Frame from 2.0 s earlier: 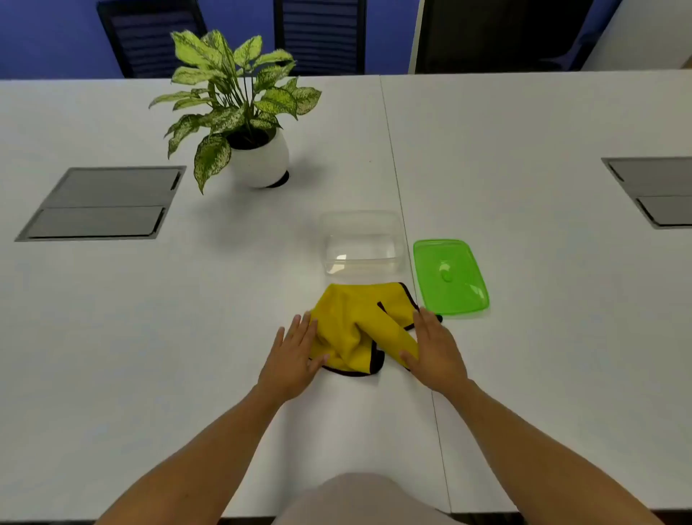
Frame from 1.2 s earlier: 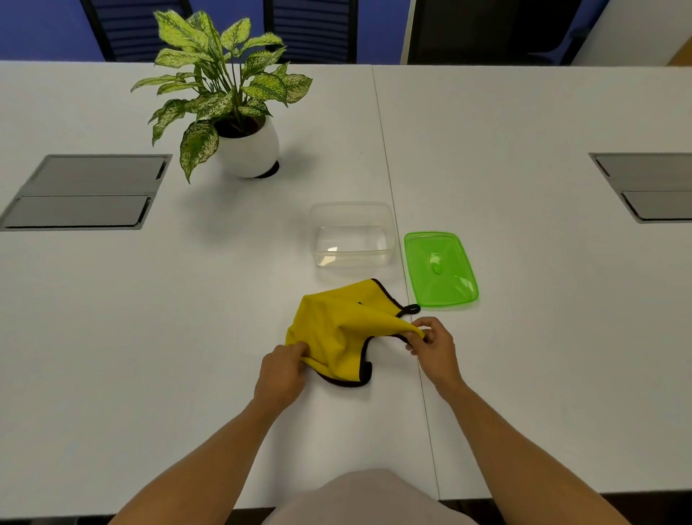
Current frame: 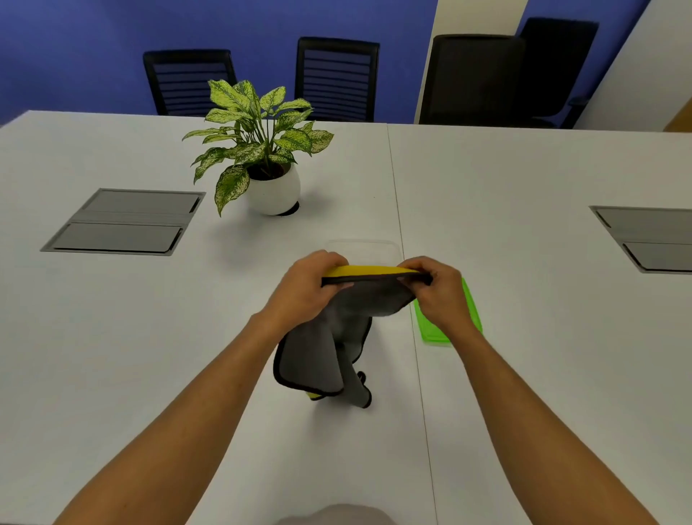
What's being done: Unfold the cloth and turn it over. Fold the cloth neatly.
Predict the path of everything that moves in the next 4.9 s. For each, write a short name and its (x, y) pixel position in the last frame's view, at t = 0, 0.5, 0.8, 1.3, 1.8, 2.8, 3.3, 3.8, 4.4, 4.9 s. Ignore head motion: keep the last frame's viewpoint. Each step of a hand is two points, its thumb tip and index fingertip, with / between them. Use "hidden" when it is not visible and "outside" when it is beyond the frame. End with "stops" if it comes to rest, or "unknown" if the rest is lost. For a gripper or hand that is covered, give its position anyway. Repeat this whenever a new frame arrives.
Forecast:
yellow and grey cloth: (341, 323) (381, 302) (362, 279) (359, 292) (358, 299) (357, 303) (371, 306) (375, 290) (351, 290) (369, 299)
left hand: (347, 281)/(347, 267) (294, 264)/(290, 265) (267, 223)/(261, 221) (288, 206)/(290, 220) (355, 223)/(358, 196) (349, 248)/(364, 227) (345, 242)/(350, 224) (324, 245)/(308, 237) (360, 232)/(349, 206) (363, 228)/(351, 210)
right hand: (407, 281)/(397, 270) (468, 221)/(463, 212) (488, 218)/(486, 210) (450, 214)/(444, 218) (364, 228)/(356, 215) (367, 259)/(361, 231) (388, 245)/(371, 228) (422, 234)/(412, 219) (388, 234)/(390, 209) (358, 230)/(365, 224)

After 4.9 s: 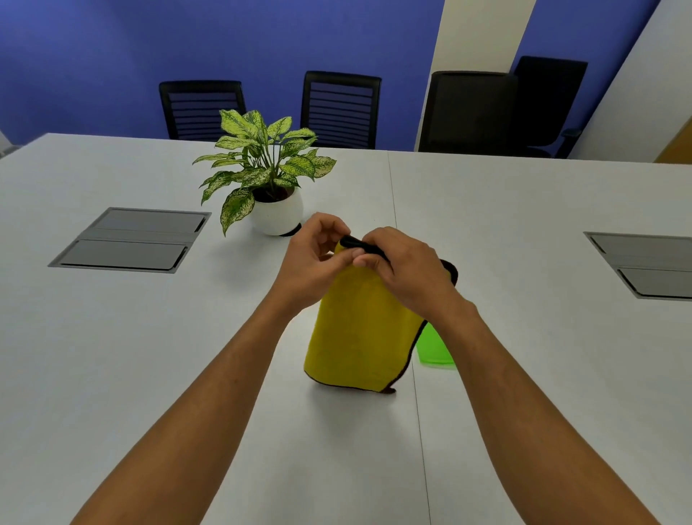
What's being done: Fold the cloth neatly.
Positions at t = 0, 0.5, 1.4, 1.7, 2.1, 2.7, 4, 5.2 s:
yellow and grey cloth: (365, 318) (387, 313) (371, 318) (364, 323) (367, 337) (364, 328) (371, 320) (362, 358)
left hand: (361, 251)/(349, 233) (355, 334)/(359, 323) (249, 269)/(257, 279) (267, 261)/(264, 270) (363, 280)/(358, 284) (360, 283)/(371, 278) (339, 283)/(323, 283) (333, 347)/(325, 334)
right hand: (355, 252)/(363, 247) (374, 226)/(379, 219) (479, 253)/(475, 256) (458, 273)/(461, 274) (370, 282)/(374, 281) (367, 282)/(366, 267) (425, 272)/(421, 263) (395, 344)/(394, 329)

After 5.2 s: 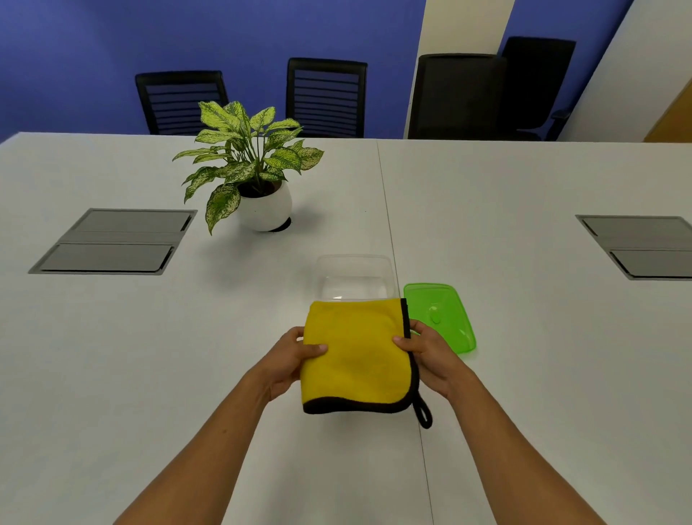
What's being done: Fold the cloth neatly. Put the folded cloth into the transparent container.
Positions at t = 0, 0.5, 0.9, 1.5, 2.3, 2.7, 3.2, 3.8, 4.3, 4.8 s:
yellow and grey cloth: (358, 355) (360, 361) (358, 359) (359, 355) (352, 363) (347, 364) (346, 364) (348, 369) (346, 365) (355, 310)
left hand: (327, 346)/(319, 332) (318, 335)/(317, 335) (312, 342)/(310, 342) (305, 334)/(307, 331) (333, 349)/(312, 335) (330, 351)/(311, 348) (322, 355)/(312, 355) (325, 369)/(308, 360) (323, 373)/(316, 357) (329, 311)/(319, 302)
right hand: (391, 340)/(389, 324) (404, 348)/(399, 334) (407, 348)/(398, 341) (408, 355)/(406, 345) (399, 361)/(383, 350) (381, 346)/(391, 347) (379, 353)/(385, 342) (377, 371)/(398, 358) (378, 371)/(383, 357) (385, 309)/(398, 300)

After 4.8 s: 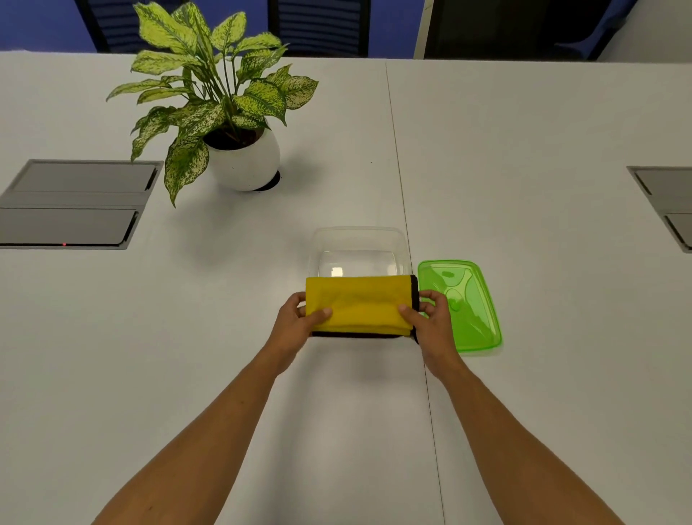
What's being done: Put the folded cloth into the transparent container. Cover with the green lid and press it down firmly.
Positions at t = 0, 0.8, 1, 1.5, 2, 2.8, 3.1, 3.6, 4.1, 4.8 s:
yellow and grey cloth: (361, 306) (360, 255) (360, 258) stops
green plastic lid: (463, 304) (463, 304) (463, 304) (463, 304) (463, 304) (455, 306) (449, 277) (366, 245) (357, 257) (361, 262)
left hand: (330, 310)/(317, 295) (330, 270)/(333, 253) (329, 273)/(332, 257) (332, 270)/(330, 268) (325, 270)/(328, 276) (308, 262)/(305, 254) (308, 260)/(306, 253) (306, 259)/(309, 255) (312, 254)/(315, 252) (314, 265)/(314, 262)
right hand: (399, 307)/(416, 296) (392, 261)/(388, 251) (394, 269)/(386, 256) (391, 270)/(384, 264) (391, 267)/(384, 265) (446, 316)/(497, 303) (460, 282)/(482, 279) (392, 273)/(362, 242) (357, 287)/(351, 252) (365, 292)/(411, 252)

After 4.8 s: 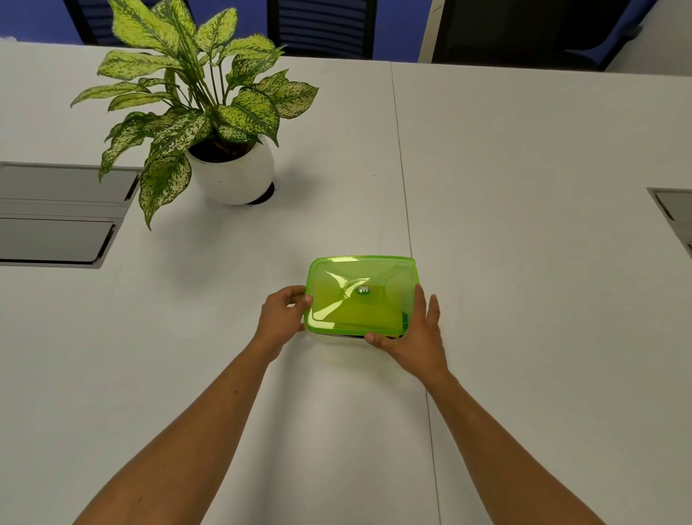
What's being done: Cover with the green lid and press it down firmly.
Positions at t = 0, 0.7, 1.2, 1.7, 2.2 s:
left hand: (308, 297)/(308, 292) (307, 297)/(304, 285) (306, 297)/(306, 275) (319, 290)/(313, 267) (328, 292)/(321, 266)
right hand: (365, 335)/(417, 286) (413, 310)/(415, 296) (414, 304)/(412, 268) (404, 305)/(408, 267) (377, 296)/(404, 262)

